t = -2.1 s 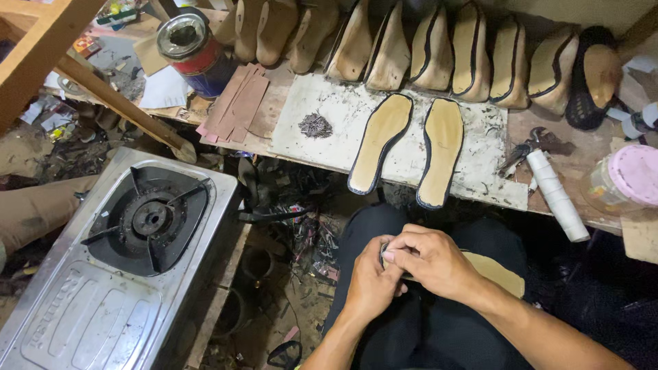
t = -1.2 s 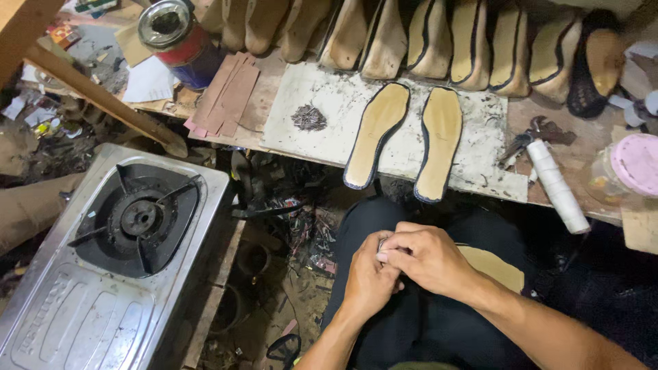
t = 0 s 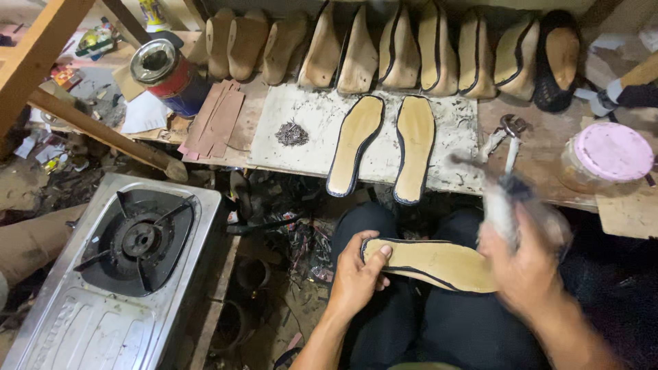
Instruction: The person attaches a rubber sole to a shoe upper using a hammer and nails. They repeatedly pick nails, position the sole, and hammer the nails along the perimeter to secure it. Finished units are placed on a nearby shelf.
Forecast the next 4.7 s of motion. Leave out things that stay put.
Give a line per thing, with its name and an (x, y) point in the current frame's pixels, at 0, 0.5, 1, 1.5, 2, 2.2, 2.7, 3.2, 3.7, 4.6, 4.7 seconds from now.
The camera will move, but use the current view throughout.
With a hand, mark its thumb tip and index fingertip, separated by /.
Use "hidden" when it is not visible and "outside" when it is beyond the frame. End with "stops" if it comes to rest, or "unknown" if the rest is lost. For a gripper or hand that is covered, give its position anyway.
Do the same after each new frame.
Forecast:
hammer with white-wrapped handle: (501, 208) (408, 285) (413, 292) (479, 210) (513, 177) stops
wooden shoe last with black-edged tan sole: (432, 263) (437, 264) (435, 264) (427, 271) (415, 269) (430, 280) (420, 333) (408, 311) (392, 283) (394, 267) (396, 267)
left hand: (386, 249)/(380, 237) (379, 256)/(377, 236) (374, 260)/(375, 238) (380, 258)/(374, 244) (350, 283)/(346, 265) (359, 304)/(353, 282) (419, 319)/(414, 277) (401, 283)/(408, 264) (383, 252)/(388, 240) (386, 245)/(391, 234) (387, 245)/(392, 235)
right hand: (488, 233)/(494, 208) (413, 310)/(412, 280) (412, 313)/(414, 285) (475, 230)/(487, 201) (529, 254)/(531, 223) (483, 292)/(484, 259) (429, 328)/(437, 280) (421, 288)/(424, 250) (317, 131)/(317, 124) (298, 89)/(302, 95) (305, 85)/(306, 93)

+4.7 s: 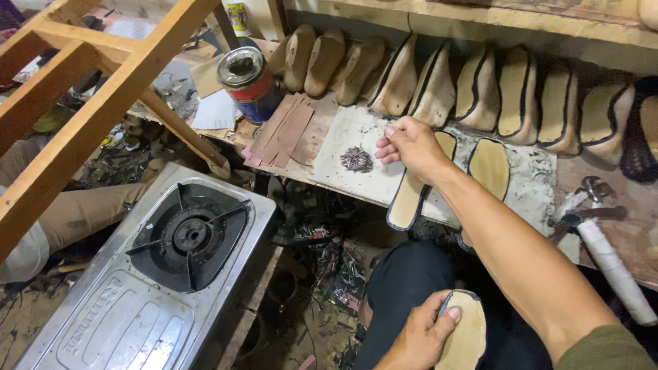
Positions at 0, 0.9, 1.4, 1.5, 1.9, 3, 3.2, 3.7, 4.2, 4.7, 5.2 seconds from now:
hammer with white-wrapped handle: (600, 250) (600, 250) (600, 250) (600, 250) (598, 262) outside outside (603, 321) (607, 229) stops
wooden shoe last with black-edged tan sole: (462, 337) outside outside outside outside outside outside outside (467, 331) (478, 289) outside
left hand: (456, 312)/(458, 299) (529, 353)/(525, 343) (522, 369)/(525, 358) (517, 367)/(518, 359) (517, 365)/(517, 361) outside/(513, 337) outside/(509, 335) outside/(517, 339) (471, 326)/(462, 287) (426, 271)/(419, 230) (441, 303)/(439, 294)
right hand: (388, 129)/(386, 136) (543, 367)/(539, 350) (513, 358)/(518, 346) (514, 355)/(519, 343) (625, 299)/(648, 276) outside outside (636, 368)/(652, 339) (595, 292)/(607, 263) (555, 369)/(564, 350) (622, 54)/outside

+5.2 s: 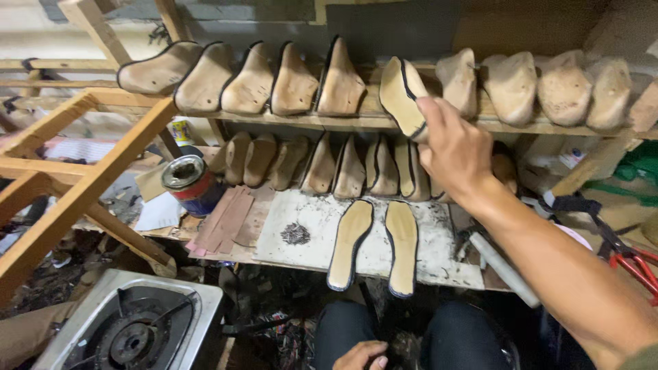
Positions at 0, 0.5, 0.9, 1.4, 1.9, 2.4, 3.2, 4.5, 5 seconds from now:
wooden shoe last with black-edged tan sole: (405, 99) (384, 78) (394, 96) stops
wooden shoe last: (459, 82) (459, 82) (461, 81) (297, 334) (274, 366) (323, 321) outside outside outside
tan sole with black edging: (402, 247) (402, 247) (402, 247) (402, 247) (402, 247) (402, 247) (402, 247) (402, 236) (430, 245)
left hand: (387, 352)/(384, 343) (382, 341)/(380, 338) (380, 344)/(381, 343) (274, 346)/(302, 316) outside/(285, 345) outside outside/(246, 366) outside/(374, 365) outside/(428, 363)
right hand: (429, 137)/(425, 99) (387, 126)/(386, 70) (473, 96)/(488, 81) (320, 341)/(315, 311) outside/(298, 342) (346, 311)/(317, 307) (376, 316)/(366, 306) (404, 291)/(396, 262) (434, 274)/(434, 257)

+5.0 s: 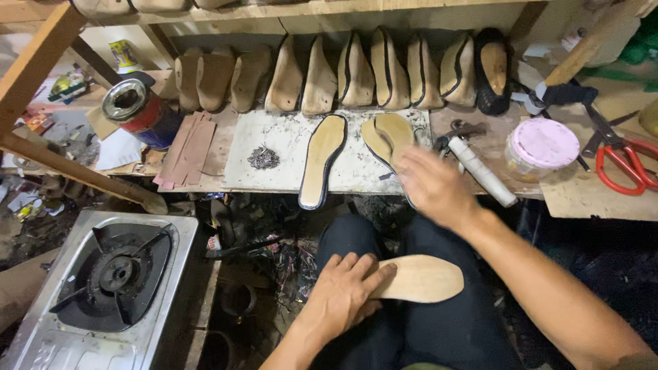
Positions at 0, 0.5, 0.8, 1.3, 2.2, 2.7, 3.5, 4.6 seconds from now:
wooden shoe last: (409, 280) (382, 292) (382, 292) (403, 286) (397, 270) (391, 266) (385, 266) (393, 258)
tan sole with black edging: (322, 159) (322, 155) (319, 149) (534, 171) (405, 260) (398, 258) (385, 281) (396, 262)
tan sole with black edging: (401, 152) (388, 144) stops
left hand: (376, 303)/(391, 265) (335, 254)/(328, 234) (324, 240)/(320, 217) (390, 312)/(382, 271) (352, 280)/(343, 241) (349, 278)/(340, 240) (331, 283)/(330, 267) (351, 259)/(346, 249)
right hand: (400, 180)/(400, 163) (311, 211)/(309, 190) (309, 171)/(306, 159) (521, 179)/(544, 167) (382, 275)/(378, 256) (372, 274)/(368, 255) (440, 279)/(443, 240) (429, 228)/(432, 204)

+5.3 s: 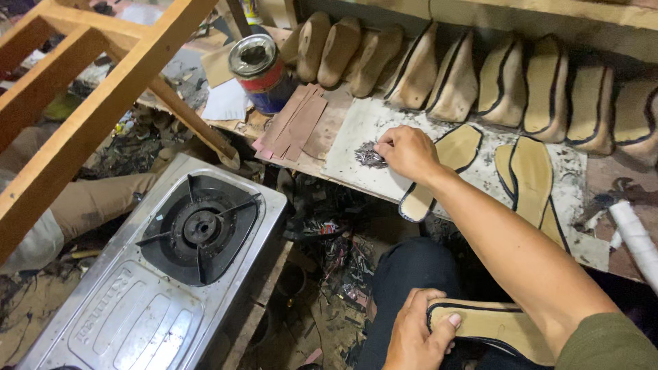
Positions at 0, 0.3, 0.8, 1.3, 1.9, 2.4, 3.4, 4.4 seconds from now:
wooden shoe last: (493, 324) (491, 322) (497, 322) (503, 322) (503, 319) (513, 324) (528, 340) (514, 344)
tan sole with black edging: (493, 329) (493, 326) (499, 327) (504, 327) (504, 325) (514, 328) (541, 340) (517, 338)
left hand: (453, 316)/(443, 300) (453, 312)/(442, 295) (462, 311)/(451, 297) (466, 310)/(454, 297) (466, 309)/(455, 296) (464, 306)/(452, 292) (456, 317)/(452, 296) (466, 313)/(449, 295)
right hand: (378, 147)/(381, 146) (380, 140)/(387, 142) (382, 148)/(390, 151) (390, 142)/(391, 146) (384, 147)/(387, 145) (420, 192)/(415, 184) (448, 311)/(446, 299) (535, 279)/(543, 261)

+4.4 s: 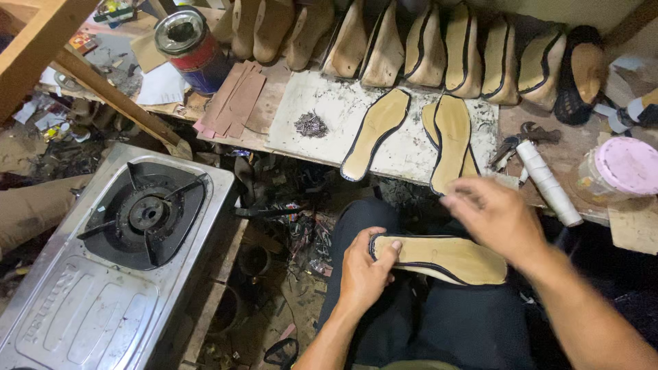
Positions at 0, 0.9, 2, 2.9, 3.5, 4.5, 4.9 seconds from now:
hammer with white-wrapped handle: (538, 169) (467, 306) outside stops
wooden shoe last: (437, 262) (440, 260) (445, 271) (440, 332) (405, 288) (413, 292) (440, 323)
tan sole with black edging: (439, 257) (442, 256) (444, 277) (438, 340) (403, 288) (412, 292) (438, 322)
left hand: (396, 244)/(385, 234) (393, 248)/(386, 234) (390, 269)/(386, 255) (440, 320)/(441, 290) (395, 260)/(399, 249) (410, 262)/(411, 249) (459, 283)/(458, 277)
right hand: (449, 205)/(455, 190) (432, 319)/(435, 299) outside/(519, 348) (444, 336)/(458, 290) (361, 156)/(360, 149) (417, 203)/(414, 197) (472, 300)/(467, 297)

